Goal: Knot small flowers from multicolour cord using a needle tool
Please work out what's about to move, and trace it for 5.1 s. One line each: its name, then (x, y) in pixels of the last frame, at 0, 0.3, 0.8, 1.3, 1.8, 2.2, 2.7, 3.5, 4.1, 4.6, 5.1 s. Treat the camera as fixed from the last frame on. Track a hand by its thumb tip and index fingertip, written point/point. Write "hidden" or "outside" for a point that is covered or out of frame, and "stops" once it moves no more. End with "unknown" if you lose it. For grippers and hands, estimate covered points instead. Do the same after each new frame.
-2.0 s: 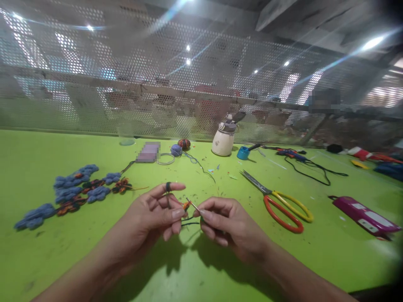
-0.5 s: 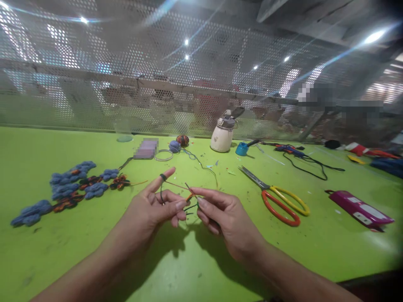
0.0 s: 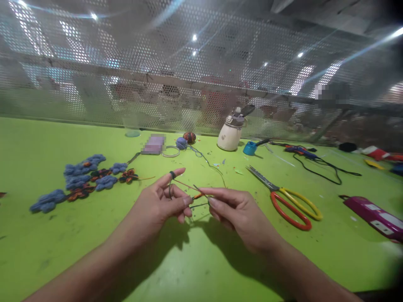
crochet hook with dark green handle: (208, 200) (206, 201) (204, 206) (205, 206) (202, 205) (207, 205) (206, 207) (209, 200) (208, 202) stops
multicolour cord with partly knotted flower: (197, 197) (194, 199) (193, 204) (194, 204) (194, 197) (191, 199) (189, 200) (195, 196) stops
left hand: (197, 197)/(184, 171) (196, 198)/(186, 172) (196, 200)/(190, 174) (194, 199)/(191, 173) (193, 197)/(185, 165) (196, 197)/(187, 170) (189, 195)/(190, 176) (195, 200)/(189, 187) (197, 202)/(192, 177) (197, 200)/(179, 166) (200, 198)/(186, 171)
right hand: (208, 201)/(196, 191) (213, 206)/(196, 200) (223, 213)/(195, 203) (223, 213)/(195, 204) (199, 205)/(191, 195) (208, 208)/(192, 199) (210, 212)/(190, 203) (206, 202)/(195, 191) stops

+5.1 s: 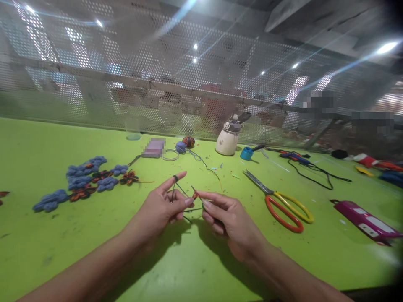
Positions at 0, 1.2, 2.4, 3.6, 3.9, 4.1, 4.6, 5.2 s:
crochet hook with dark green handle: (204, 206) (198, 213) (211, 200) (206, 205) (203, 203) (203, 204) (206, 200) (204, 204)
multicolour cord with partly knotted flower: (194, 198) (190, 209) (193, 197) (193, 195) (195, 201) (195, 204) (199, 197) (194, 199)
left hand: (198, 199)/(185, 174) (195, 212)/(191, 181) (195, 196)/(185, 169) (196, 198)/(195, 182) (198, 203)/(197, 183) (198, 206)/(199, 181) (199, 199)/(198, 177) (191, 199)/(194, 188)
right hand: (202, 202)/(194, 193) (192, 211)/(187, 207) (210, 203)/(203, 201) (206, 202)/(203, 208) (204, 203)/(197, 200) (201, 207)/(191, 200) (205, 201)/(197, 192) (203, 205)/(194, 196)

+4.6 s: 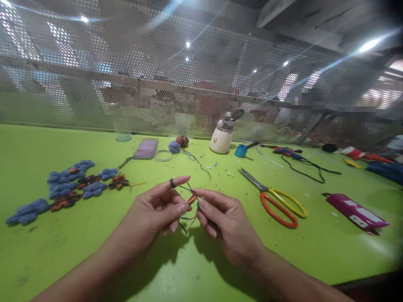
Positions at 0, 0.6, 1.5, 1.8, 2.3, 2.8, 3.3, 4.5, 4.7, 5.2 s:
crochet hook with dark green handle: (199, 202) (197, 206) (194, 210) (194, 211) (194, 211) (195, 211) (193, 208) (198, 205) (198, 206) (196, 210)
multicolour cord with partly knotted flower: (191, 200) (187, 202) (184, 208) (185, 209) (184, 209) (183, 201) stops
left hand: (191, 202)/(190, 178) (183, 202)/(187, 190) (185, 207)/(188, 196) (184, 207)/(189, 198) (185, 206)/(193, 200) (182, 207)/(195, 211) (182, 201)/(184, 191) (180, 208)/(188, 196) (180, 209)/(187, 190) (183, 206)/(186, 196)
right hand: (198, 203)/(189, 194) (196, 207)/(186, 198) (211, 214)/(186, 208) (212, 216)/(185, 208) (210, 217)/(185, 210) (190, 207)/(182, 199) (194, 212)/(181, 205) (197, 209)/(185, 199) (196, 207)/(185, 197) (193, 211)/(182, 203)

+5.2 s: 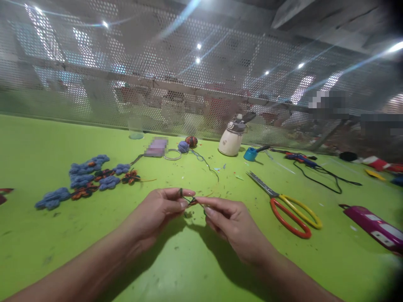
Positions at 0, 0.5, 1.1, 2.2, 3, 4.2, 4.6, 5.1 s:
crochet hook with dark green handle: (205, 210) (207, 203) (204, 210) (205, 207) (215, 202) (210, 205) (208, 206) (207, 206)
multicolour cord with partly knotted flower: (192, 202) (197, 198) (193, 200) (199, 201) (194, 196) (196, 197) (199, 200) (201, 203)
left hand: (192, 205)/(195, 195) (195, 204)/(198, 194) (199, 202)/(195, 199) (202, 201)/(192, 177) (199, 196)/(180, 167) (197, 197)/(189, 174) (199, 201)/(189, 172) (200, 205)/(196, 177)
right hand: (203, 210)/(192, 202) (205, 203)/(197, 191) (202, 208)/(192, 198) (204, 206)/(197, 198) (216, 205)/(205, 200) (211, 207)/(202, 208) (207, 205)/(197, 199) (205, 201)/(198, 196)

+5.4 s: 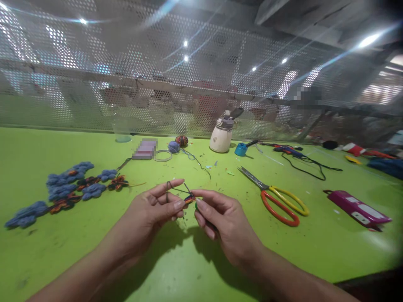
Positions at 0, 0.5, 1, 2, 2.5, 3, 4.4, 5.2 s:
crochet hook with dark green handle: (196, 205) (197, 205) (198, 204) (197, 211) (197, 212) (194, 208) (200, 209) (196, 213)
multicolour cord with partly knotted flower: (190, 200) (191, 201) (191, 200) (189, 210) (188, 211) (187, 199) (183, 201) (179, 209)
left hand: (189, 200)/(183, 180) (191, 202)/(187, 183) (189, 202)/(184, 180) (188, 207)/(188, 191) (185, 207)/(187, 190) (181, 201)/(181, 179) (181, 200)/(181, 188) (181, 204)/(180, 180)
right hand: (196, 202)/(188, 194) (195, 204)/(187, 192) (197, 204)/(188, 194) (215, 215)/(186, 209) (217, 217)/(187, 210) (191, 205)/(184, 198) (202, 212)/(185, 201) (196, 216)/(179, 211)

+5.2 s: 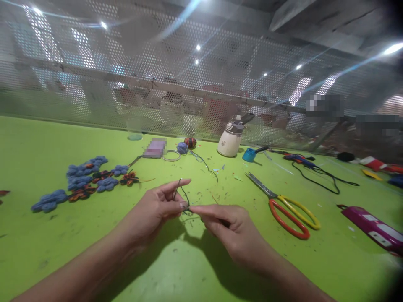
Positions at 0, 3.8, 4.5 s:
crochet hook with dark green handle: (205, 215) (278, 164) (257, 177)
multicolour cord with partly knotted flower: (188, 209) (284, 151) (252, 165)
left hand: (190, 204)/(189, 180) (133, 152)/(131, 122) (161, 171)/(160, 151)
right hand: (205, 217)/(188, 211) (277, 166)/(275, 157) (258, 177)/(251, 166)

